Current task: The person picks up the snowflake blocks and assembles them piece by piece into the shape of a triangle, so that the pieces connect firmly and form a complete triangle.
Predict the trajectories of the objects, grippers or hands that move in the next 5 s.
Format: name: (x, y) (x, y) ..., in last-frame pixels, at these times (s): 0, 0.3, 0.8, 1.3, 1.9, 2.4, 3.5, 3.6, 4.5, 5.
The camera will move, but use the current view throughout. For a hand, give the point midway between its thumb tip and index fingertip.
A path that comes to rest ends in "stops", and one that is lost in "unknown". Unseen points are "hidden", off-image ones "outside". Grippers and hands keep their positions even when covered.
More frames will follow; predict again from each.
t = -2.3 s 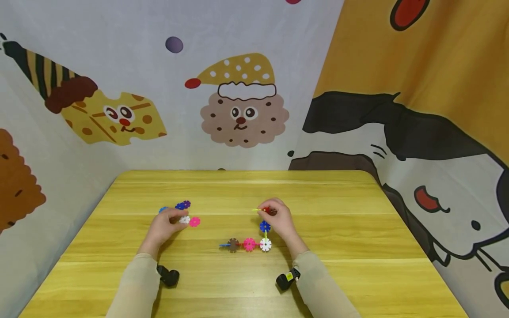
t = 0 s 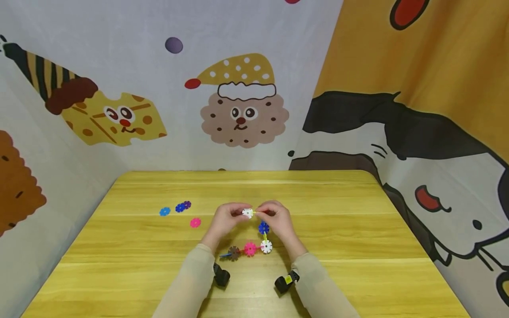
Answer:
left hand: (251, 213) (251, 210) (249, 210) (248, 211) (248, 211) (236, 211) (197, 223) (197, 224) (196, 227) (204, 222)

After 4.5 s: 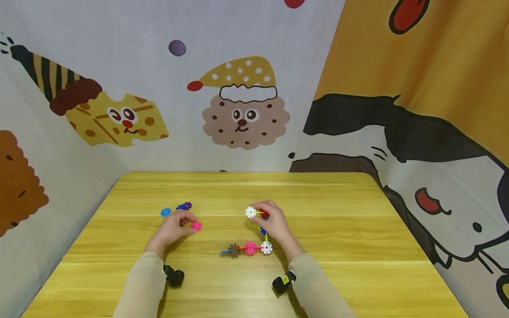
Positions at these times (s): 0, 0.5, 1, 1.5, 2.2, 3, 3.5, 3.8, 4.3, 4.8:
pink snowflake block: (196, 226) (204, 223) (233, 213) (241, 210) (241, 212) stops
left hand: (196, 227) (205, 223) (232, 213) (240, 212) (242, 214) (241, 214) (207, 209) (182, 207) (169, 209) (169, 215)

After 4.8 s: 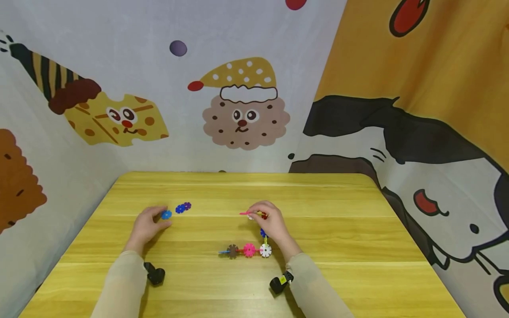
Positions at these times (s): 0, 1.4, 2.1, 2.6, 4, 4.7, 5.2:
light blue snowflake block: (166, 215) (195, 215) (232, 212) (238, 212) (242, 214) stops
left hand: (169, 215) (197, 217) (234, 213) (239, 214) (243, 215) (240, 212) (239, 213)

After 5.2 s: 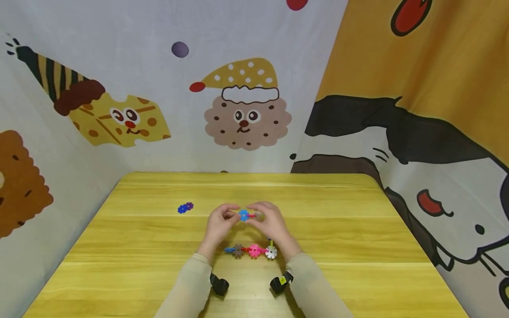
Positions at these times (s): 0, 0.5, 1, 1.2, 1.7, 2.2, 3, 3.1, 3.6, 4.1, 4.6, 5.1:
dark blue snowflake block: (182, 209) (182, 209) (182, 209) (182, 209) (183, 209) (186, 212) (207, 218) (213, 217) (233, 214) (237, 213) stops
left hand: (241, 213) (233, 211) (195, 203) (189, 204) (185, 209) (185, 215) (204, 218) (210, 218) (230, 214) (234, 214) stops

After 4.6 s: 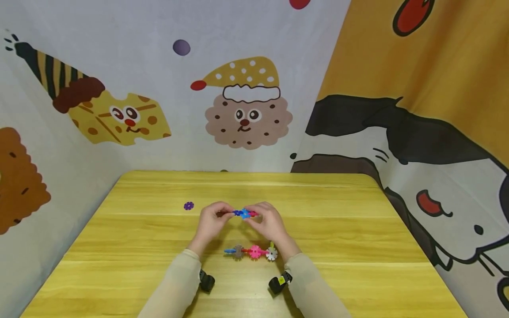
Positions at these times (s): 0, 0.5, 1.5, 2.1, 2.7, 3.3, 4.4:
multicolored snowflake block chain: (271, 254) (273, 254) (271, 261) (254, 269) (246, 271) stops
pink snowflake block: (253, 214) hidden hidden (257, 222) stops
purple snowflake block: (188, 206) (188, 206) (188, 206) (188, 206) (189, 208) (191, 210) (214, 206)
left hand: (235, 214) (237, 214) (195, 201) (189, 204) (191, 206) (192, 210) (214, 206)

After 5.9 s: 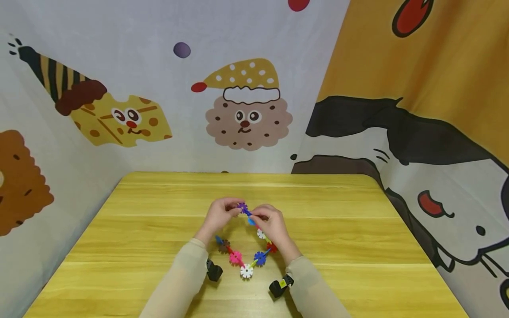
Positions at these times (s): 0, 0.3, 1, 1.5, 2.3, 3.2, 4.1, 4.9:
left hand: (243, 206) (242, 204) (223, 218) (218, 229) (226, 239) (236, 222) (249, 218) (253, 217)
right hand: (251, 217) (251, 217) (252, 217) (252, 218) (252, 217) (256, 209) stops

